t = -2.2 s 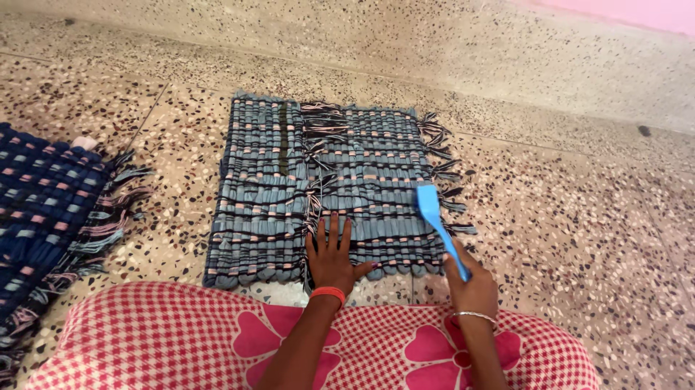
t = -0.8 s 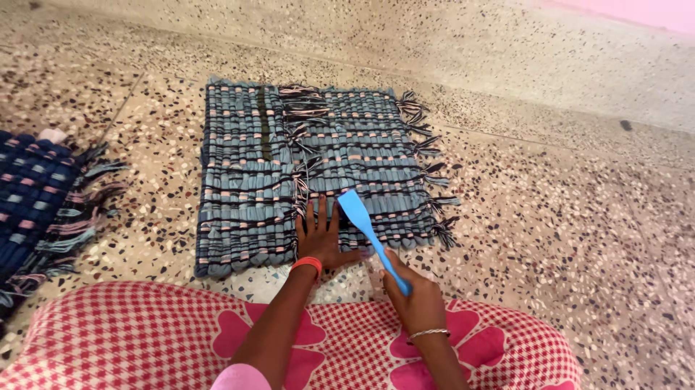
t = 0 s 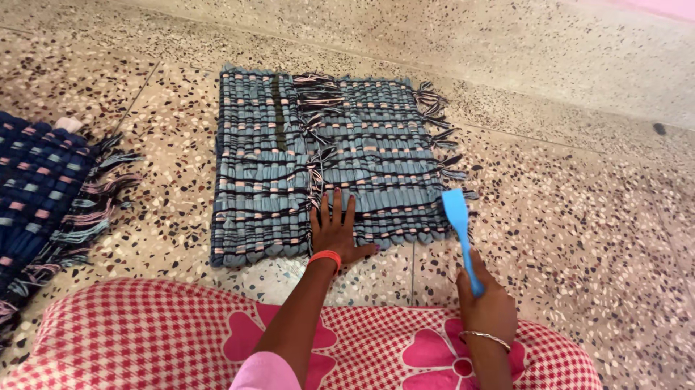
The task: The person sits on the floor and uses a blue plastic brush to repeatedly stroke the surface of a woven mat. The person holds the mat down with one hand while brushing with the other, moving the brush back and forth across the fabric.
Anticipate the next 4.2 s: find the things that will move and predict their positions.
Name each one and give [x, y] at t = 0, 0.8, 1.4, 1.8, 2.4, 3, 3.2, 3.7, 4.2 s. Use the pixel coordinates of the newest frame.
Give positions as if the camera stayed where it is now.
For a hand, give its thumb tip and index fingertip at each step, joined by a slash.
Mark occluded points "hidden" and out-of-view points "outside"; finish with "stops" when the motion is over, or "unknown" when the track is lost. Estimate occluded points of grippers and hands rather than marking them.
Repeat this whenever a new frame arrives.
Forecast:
blue plastic brush: [464, 238] [407, 239] [429, 231] [483, 236] [461, 227] [373, 224] [363, 217] [337, 222] [311, 211]
left hand: [378, 250]/[351, 197] [381, 233]/[352, 182] [378, 231]/[350, 181] [383, 254]/[354, 203] [396, 308]/[374, 250] [374, 243]/[385, 251] [363, 242]/[374, 248] [338, 231]/[341, 224] [311, 220]/[316, 211]
right hand: [457, 272]/[471, 254] [424, 277]/[432, 254] [435, 267]/[446, 250] [474, 269]/[489, 251] [457, 260]/[476, 242] [387, 262]/[383, 259] [402, 249]/[403, 244] [397, 248]/[417, 228] [399, 250]/[419, 229]

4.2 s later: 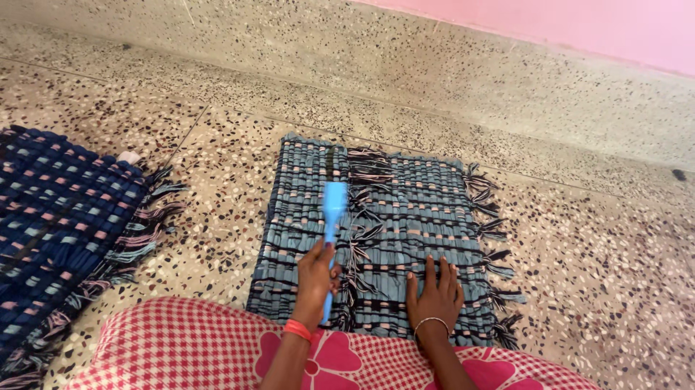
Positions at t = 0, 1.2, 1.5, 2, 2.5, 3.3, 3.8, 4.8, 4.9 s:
blue plastic brush: [330, 238] [345, 225] [339, 231] [332, 234] [306, 239] [382, 254] [389, 262] [387, 256] [346, 265]
left hand: [330, 247]/[334, 237] [345, 247]/[345, 236] [345, 252]/[339, 240] [339, 252]/[334, 241] [317, 261]/[308, 249] [377, 273]/[378, 262] [390, 284]/[389, 267] [306, 274]/[283, 235] [302, 272]/[283, 229]
right hand: [412, 276]/[431, 257] [387, 274]/[408, 248] [397, 282]/[426, 263] unknown

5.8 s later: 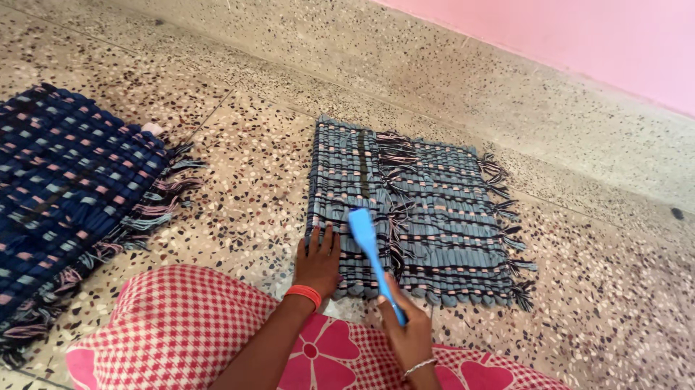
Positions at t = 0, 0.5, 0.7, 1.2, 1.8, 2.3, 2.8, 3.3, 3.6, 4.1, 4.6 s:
blue plastic brush: [375, 261] [365, 257] [411, 253] [412, 253] [426, 258] [394, 274] [367, 280] [362, 283] [406, 276] [400, 274] [399, 274]
left hand: [342, 277]/[336, 233] [350, 291]/[333, 238] [351, 290]/[335, 238] [354, 288]/[338, 235] [356, 287]/[339, 233] [358, 282]/[337, 232] [340, 306]/[323, 228] [346, 303]/[322, 226] stops
right hand: [386, 299]/[391, 283] [377, 293]/[381, 274] [409, 287]/[420, 265] [411, 289]/[422, 266] [422, 293]/[432, 270] [397, 314]/[406, 289] [383, 318]/[388, 294] [376, 321]/[384, 296] [404, 315]/[414, 291] [405, 316]/[414, 292] [401, 317]/[409, 295]

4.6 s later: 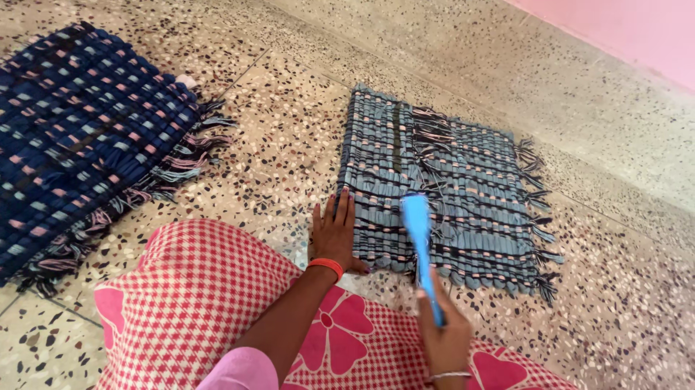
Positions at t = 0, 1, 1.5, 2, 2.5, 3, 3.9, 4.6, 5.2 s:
blue plastic brush: [422, 256] [483, 259] [469, 251] [501, 251] [513, 260] [456, 248] [453, 247] [441, 244] [450, 242]
left hand: [366, 274]/[349, 197] [369, 269]/[359, 204] [360, 273]/[325, 212] [397, 236]/[382, 201] [386, 234]/[377, 201] [377, 235]/[360, 200] [383, 226]/[356, 205] [370, 233]/[374, 204] [376, 228]/[375, 213]
right hand: [421, 299]/[430, 278] [480, 290]/[493, 273] [475, 281]/[481, 262] [495, 279]/[508, 263] [507, 283]/[518, 267] [461, 283]/[468, 266] [457, 283]/[466, 266] [448, 280]/[457, 263] [459, 278]/[465, 262]

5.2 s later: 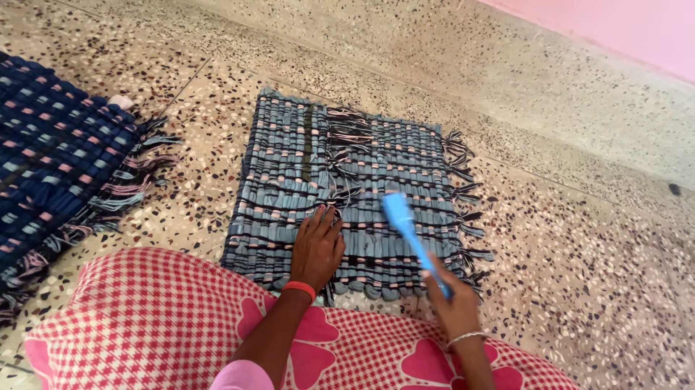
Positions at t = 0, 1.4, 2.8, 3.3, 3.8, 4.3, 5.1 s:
blue plastic brush: [415, 243] [398, 252] [440, 252] [424, 254] [393, 258] [401, 264] [469, 259]
left hand: [339, 236]/[339, 221] [337, 218]/[334, 191] [341, 214]/[334, 190] [330, 208]/[325, 185] [330, 200]/[324, 178] [330, 202]/[324, 179] [344, 212]/[324, 180]
right hand: [426, 279]/[431, 262] [415, 285]/[416, 266] [453, 282]/[457, 261] [440, 286]/[443, 266] [412, 297]/[414, 275] [429, 296]/[430, 277] [469, 287]/[480, 270]

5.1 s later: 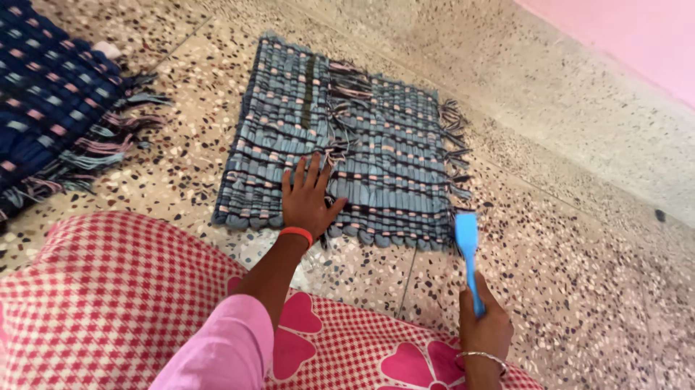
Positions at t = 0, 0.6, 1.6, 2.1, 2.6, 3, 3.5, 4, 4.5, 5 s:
blue plastic brush: [469, 261] [462, 258] [468, 257] [446, 241] [437, 222] [417, 221] [406, 196] [418, 200] [402, 216] [413, 221]
left hand: [345, 198]/[328, 162] [331, 243]/[317, 215] [353, 230]/[336, 200] [350, 241]/[333, 207] [352, 243]/[332, 209] [352, 240]/[332, 207] [350, 238]/[330, 206] [351, 235]/[332, 203] [350, 231]/[331, 199] [349, 227]/[330, 194]
right hand: [466, 290]/[479, 274] [455, 289]/[468, 271] [463, 286]/[477, 271] [446, 269]/[460, 251] [435, 253]/[445, 236] [410, 257]/[419, 239] [402, 230]/[411, 211] [409, 235]/[419, 216] [399, 250]/[408, 230] [420, 251]/[424, 237]

